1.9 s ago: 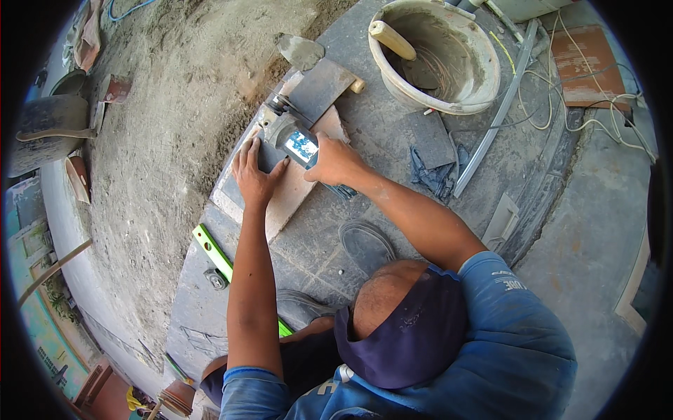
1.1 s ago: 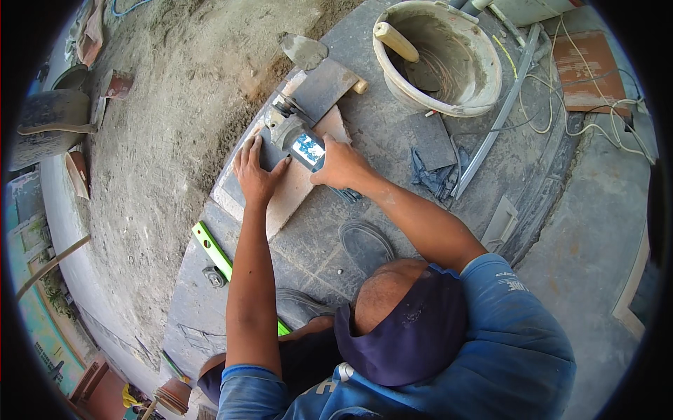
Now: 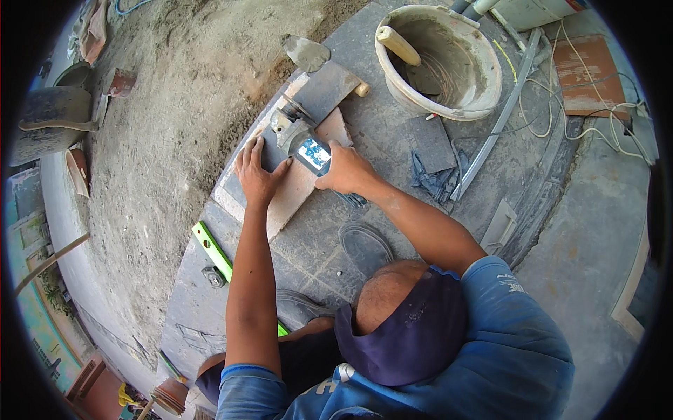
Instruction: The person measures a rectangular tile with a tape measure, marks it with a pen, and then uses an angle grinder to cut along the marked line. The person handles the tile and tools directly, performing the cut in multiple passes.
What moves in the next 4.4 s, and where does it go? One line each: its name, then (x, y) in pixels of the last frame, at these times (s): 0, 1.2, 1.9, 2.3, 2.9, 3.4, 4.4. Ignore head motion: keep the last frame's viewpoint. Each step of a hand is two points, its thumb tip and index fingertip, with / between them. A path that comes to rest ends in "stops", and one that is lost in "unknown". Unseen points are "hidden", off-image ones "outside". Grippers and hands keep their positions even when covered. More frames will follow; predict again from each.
blue angle grinder: (310, 152) (319, 158) (318, 157) (320, 159) (319, 158) (320, 158) (374, 123)
right hand: (321, 184)/(335, 151) (333, 190)/(342, 156) (331, 189)/(341, 154) (335, 191)/(344, 153) (333, 191)/(343, 152) (334, 190)/(344, 157) (369, 163)/(381, 135)

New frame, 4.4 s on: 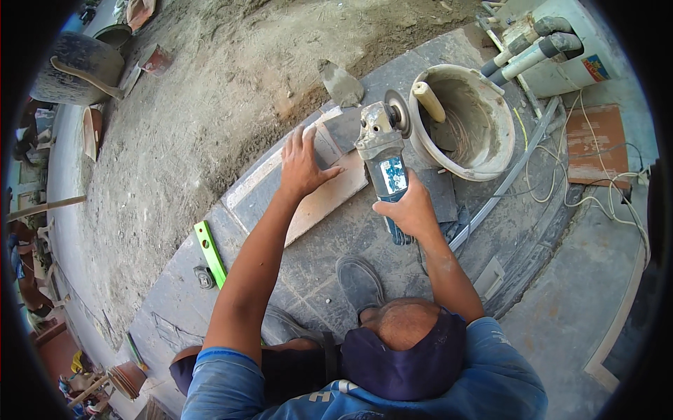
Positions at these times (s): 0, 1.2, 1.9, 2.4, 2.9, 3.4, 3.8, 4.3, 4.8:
blue angle grinder: (389, 168) (377, 170) (389, 176) (371, 187) (325, 183) (377, 183) (389, 183) (352, 201) (322, 193)
long gray rectangular tile: (301, 171) (301, 171) (301, 171) (285, 168) (248, 181) (311, 153) (305, 158) (291, 183) (278, 194)
small gray tile offcut: (345, 128) (296, 105) (372, 96) stops
white rectangular block: (311, 190) (311, 190) (311, 190) (311, 190) (311, 190) (311, 190) (295, 181) (283, 207) (282, 218)
left hand: (338, 168)/(310, 127) (300, 115)/(272, 112) (310, 125)/(293, 111) (305, 183)/(284, 148) (262, 194)/(236, 163) (336, 163)/(316, 124) (356, 153)/(320, 114) (310, 195)/(287, 157) (294, 201)/(280, 166)
right hand: (378, 204)/(393, 180) (370, 209)/(383, 183) (380, 210)/(396, 183) (370, 222)/(384, 193) (338, 216)/(348, 184) (377, 220)/(391, 193) (386, 221)/(403, 194) (360, 234)/(371, 205) (335, 227)/(345, 203)

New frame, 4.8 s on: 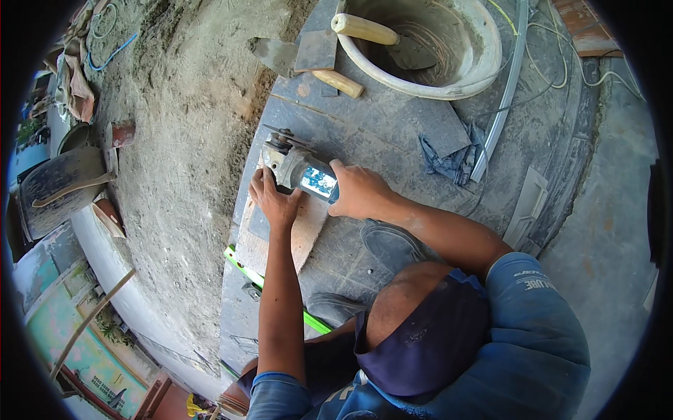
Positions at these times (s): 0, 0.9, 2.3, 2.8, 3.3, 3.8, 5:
blue angle grinder: (311, 177) (297, 172) (306, 176) (312, 179) (314, 180) (321, 183) (328, 187)
right hand: (338, 206)/(340, 176) (324, 198)/(325, 167) (332, 205)/(334, 173) (336, 208)/(340, 178) (339, 210)/(343, 179) (346, 212)/(348, 182) (352, 214)/(354, 185)

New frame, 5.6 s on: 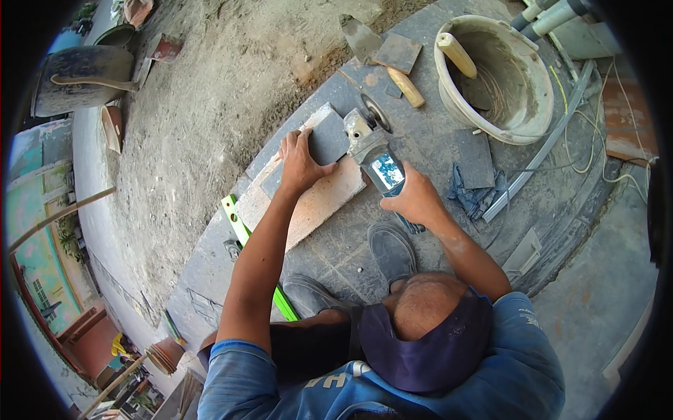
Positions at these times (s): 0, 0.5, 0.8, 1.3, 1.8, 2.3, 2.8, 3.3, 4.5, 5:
blue angle grinder: (381, 165) (396, 156) (395, 155) (391, 147) (394, 149) (387, 152) (378, 158) (356, 171) (337, 182) (284, 189)
long gray rectangular tile: (310, 154) (237, 232) (251, 241) (264, 217) (258, 195) (263, 192) (269, 192) (275, 190) (281, 192) hidden
left hand: (333, 166)/(309, 129) (259, 241)/(231, 209) (276, 246)/(251, 223) (298, 217)/(268, 192) (291, 204)/(264, 168) (294, 216)/(261, 167) (286, 221)/(263, 186) (282, 220)/(261, 187) (300, 202)/(266, 161) (269, 197)/(275, 195)
right hand: (387, 201)/(401, 169) (394, 195)/(403, 167) (393, 196)/(401, 167) (388, 189)/(398, 159) (391, 192)/(402, 161) (385, 193)/(394, 162) (365, 204)/(383, 168) (354, 215)/(370, 177) (347, 220)/(361, 183) (299, 226)/(314, 191)

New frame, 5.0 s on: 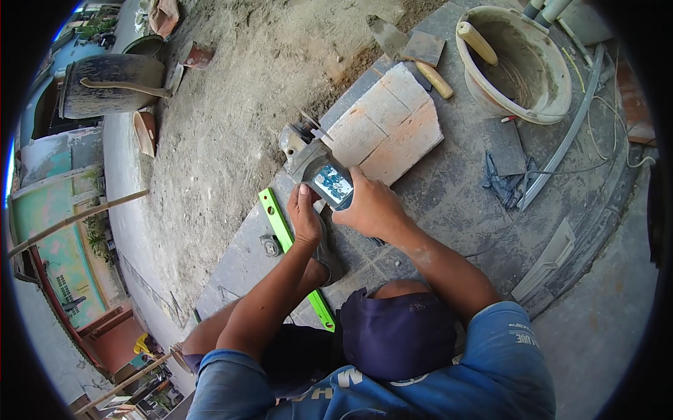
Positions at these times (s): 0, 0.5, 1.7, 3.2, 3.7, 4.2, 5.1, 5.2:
left hand: (310, 186)/(315, 187) (329, 194)/(336, 176) (303, 168)/(300, 165) (313, 170)/(302, 167) (314, 169)/(304, 167) (315, 169)/(305, 168) (308, 183)/(297, 171) (333, 193)/(303, 169)
right hand: (340, 212)/(354, 179) (336, 208)/(357, 178) (327, 215)/(339, 178) (330, 217)/(343, 183) (331, 217)/(343, 185) (331, 218)/(343, 185) (336, 209)/(349, 177) (336, 205)/(351, 173)

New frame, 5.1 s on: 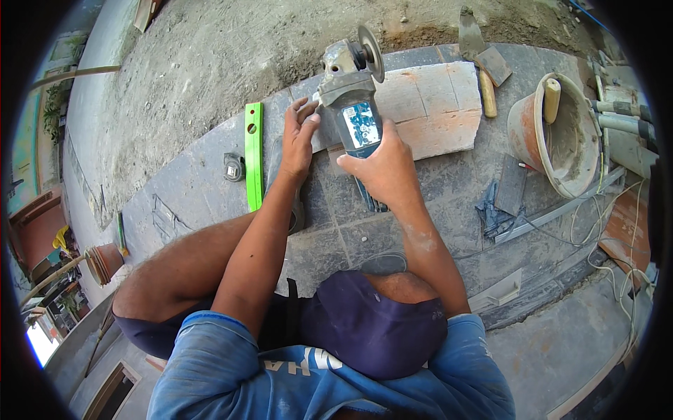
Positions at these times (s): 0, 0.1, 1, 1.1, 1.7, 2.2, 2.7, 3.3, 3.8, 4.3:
blue angle grinder: (356, 117) (362, 114) (427, 121) (442, 128) (335, 121) (361, 127) (348, 127) (338, 123) (338, 118) (336, 113)
left hand: (318, 115)/(306, 97) (338, 138)/(314, 99) (336, 141)/(321, 89) (341, 135)/(326, 85) (315, 135)/(304, 95) (336, 133)/(331, 107) (329, 119)/(329, 110) (332, 108)/(334, 100) (350, 108)/(334, 92) (348, 107)/(327, 87)
right hand: (347, 160)/(373, 132) (351, 156)/(378, 129) (405, 165)/(433, 134) (420, 173)/(449, 138) (335, 178)/(368, 140) (357, 178)/(386, 144) (346, 174)/(375, 142) (336, 169)/(362, 140) (332, 162)/(363, 135) (330, 162)/(362, 132)

